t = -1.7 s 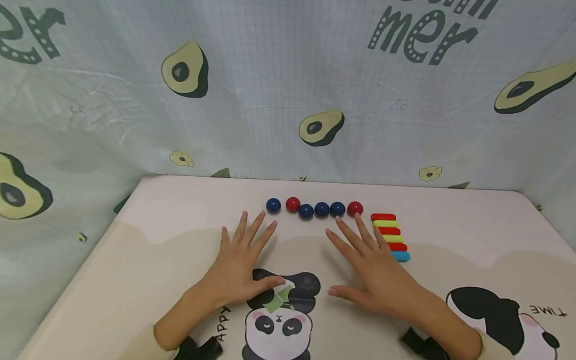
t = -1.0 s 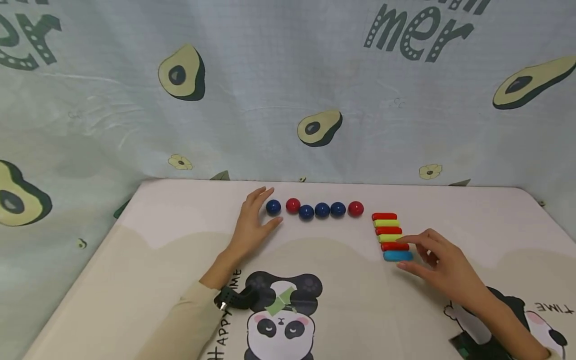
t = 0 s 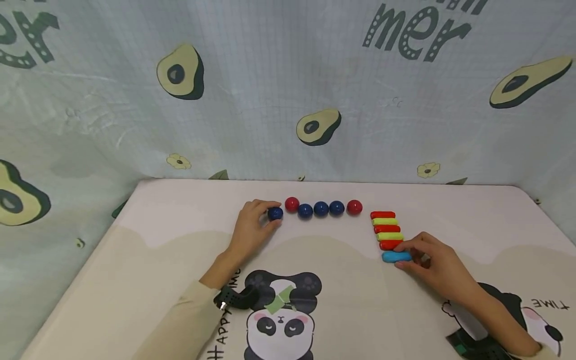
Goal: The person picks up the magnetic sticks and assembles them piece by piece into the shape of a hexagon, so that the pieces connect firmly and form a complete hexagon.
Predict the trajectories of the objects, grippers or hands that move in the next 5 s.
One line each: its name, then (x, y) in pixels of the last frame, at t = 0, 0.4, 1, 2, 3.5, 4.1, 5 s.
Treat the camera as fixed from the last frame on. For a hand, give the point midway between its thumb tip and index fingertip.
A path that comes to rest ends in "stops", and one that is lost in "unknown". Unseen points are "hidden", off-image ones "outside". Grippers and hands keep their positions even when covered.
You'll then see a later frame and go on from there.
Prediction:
dark blue magnetic ball: (275, 213) (278, 216) (301, 253) (307, 262) (284, 260) (282, 261) (279, 260)
light blue magnetic stick: (397, 257) (393, 257) (357, 260) (330, 261) (302, 246) (300, 250) (297, 250)
red magnetic ball: (355, 208) (355, 208) (355, 208) (355, 208) (354, 207) (355, 214) (329, 233)
left hand: (276, 214) (278, 217) (302, 252) (309, 261) (302, 245) (301, 251) (298, 250)
right hand: (393, 260) (389, 260) (354, 262) (326, 262) (349, 210) (349, 214) (325, 235)

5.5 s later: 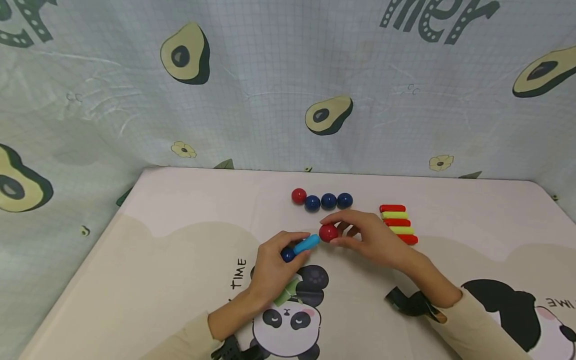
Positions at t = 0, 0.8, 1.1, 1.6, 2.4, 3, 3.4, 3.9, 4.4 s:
dark blue magnetic ball: (288, 254) (292, 287) stops
light blue magnetic stick: (307, 244) (305, 265) (302, 270) (299, 271) stops
red magnetic ball: (328, 233) (319, 241) (315, 244) (312, 242) (311, 241) (311, 241) (311, 241) (309, 239) (305, 237)
red magnetic stick: (392, 208) (392, 208) (392, 208) (392, 208) (392, 208) (392, 207) (393, 204) (380, 197) (350, 215)
right hand: (324, 235) (317, 242) (317, 241) (342, 211) (384, 203) (393, 204) (393, 203) (381, 197) (350, 213)

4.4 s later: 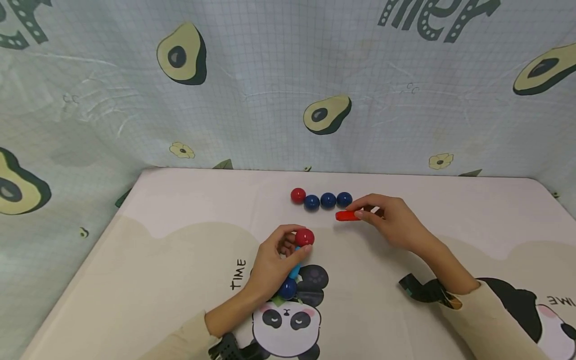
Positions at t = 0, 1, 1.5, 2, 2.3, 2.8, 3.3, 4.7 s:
dark blue magnetic ball: (288, 289) (287, 289) (282, 299) (282, 300) (282, 301) (283, 304) (278, 305) (278, 304)
light blue magnetic stick: (295, 269) (293, 271) (288, 279) (286, 277) (286, 277) (283, 281) stops
red magnetic ball: (304, 238) (302, 238) (293, 244) (289, 245) (286, 245) (281, 245) (284, 248) (285, 249)
red magnetic stick: (348, 216) (324, 235) (315, 240) (312, 237) (309, 237) stops
dark blue magnetic ball: (344, 200) (344, 200) (344, 200) (344, 200) (344, 200) (345, 200) (346, 206) (331, 227)
right hand: (349, 213) (325, 233) (317, 237) (331, 204) (339, 194) (338, 202) (340, 205) (326, 230)

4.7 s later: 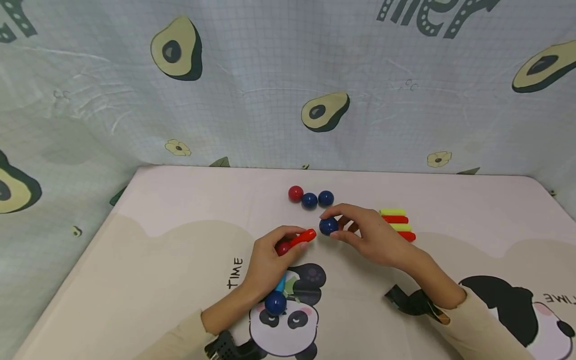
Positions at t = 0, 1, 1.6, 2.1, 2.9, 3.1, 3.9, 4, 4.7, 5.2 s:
dark blue magnetic ball: (275, 303) (283, 308) (321, 327) stops
light blue magnetic stick: (280, 282) (282, 284) (304, 301) (303, 304) stops
red magnetic ball: (283, 248) (280, 248) (290, 278) (286, 284) stops
red magnetic stick: (303, 238) (300, 238) (303, 249) (297, 258) (295, 260) stops
dark blue magnetic ball: (328, 226) (319, 226) (313, 232) (307, 234) stops
yellow magnetic stick: (392, 212) (392, 212) (392, 212) (392, 212) (392, 212) (392, 211) (388, 201) (382, 201) (326, 227) (320, 229)
right hand: (323, 229) (317, 226) (313, 230) (341, 217) (391, 209) (392, 209) (387, 202) (382, 202) (330, 226) (324, 227)

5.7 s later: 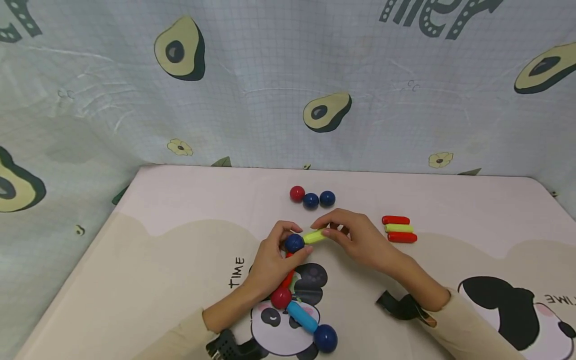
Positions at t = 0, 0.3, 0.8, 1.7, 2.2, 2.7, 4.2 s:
dark blue magnetic ball: (326, 338) (326, 335) (328, 331) (328, 331) (328, 331) (329, 331) (339, 341)
light blue magnetic stick: (303, 317) (303, 317) (304, 314) (304, 315) (304, 314) (304, 315) (312, 329)
red magnetic ball: (281, 298) (281, 299) (280, 298) (280, 299) (280, 298) (280, 299) (285, 318)
red magnetic stick: (288, 276) (285, 277) (284, 277) (283, 277) (283, 277) (283, 277) (282, 290)
dark blue magnetic ball: (294, 243) (288, 242) (284, 243) (282, 243) (282, 242) (282, 243) hidden
yellow magnetic stick: (314, 237) (311, 233) (305, 231) (304, 231) (303, 230) (304, 231) (293, 241)
dark blue magnetic ball: (328, 199) (328, 199) (328, 199) (329, 206) (327, 217) (323, 219) (307, 224)
right hand: (315, 231) (329, 223) (327, 205) (323, 208) (321, 218) (318, 221) (385, 226)

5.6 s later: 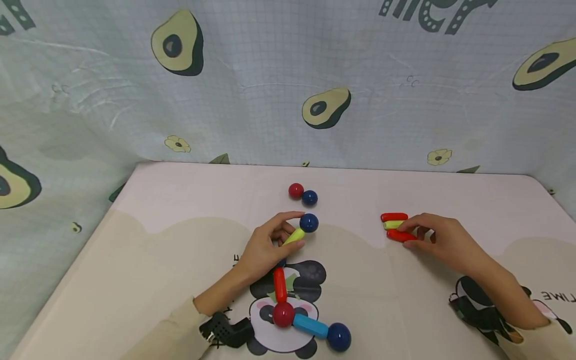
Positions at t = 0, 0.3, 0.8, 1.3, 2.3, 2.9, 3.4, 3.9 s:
dark blue magnetic ball: (338, 337) (338, 338) (338, 338) (338, 338) (339, 335) (346, 325) stops
red magnetic ball: (284, 314) (283, 315) (283, 316) (283, 315) (282, 318) (289, 327) stops
red magnetic stick: (280, 285) (279, 286) (280, 285) (279, 286) (276, 289) (275, 300) stops
dark blue magnetic ball: (281, 263) (279, 264) (279, 264) (279, 264) (273, 265) (262, 276) stops
yellow magnetic stick: (294, 238) (295, 238) (295, 238) (295, 238) (288, 237) (272, 256) stops
dark blue magnetic ball: (309, 223) (309, 225) (309, 224) (309, 224) (300, 224) (281, 228) stops
red magnetic stick: (400, 236) (399, 235) (367, 233) (344, 234) (322, 230) (303, 227) stops
left hand: (300, 229) (300, 230) (299, 230) (300, 230) (297, 226) (288, 225) stops
right hand: (399, 238) (396, 238) (366, 234) (341, 233) (320, 229) (303, 225) (327, 220) (379, 215)

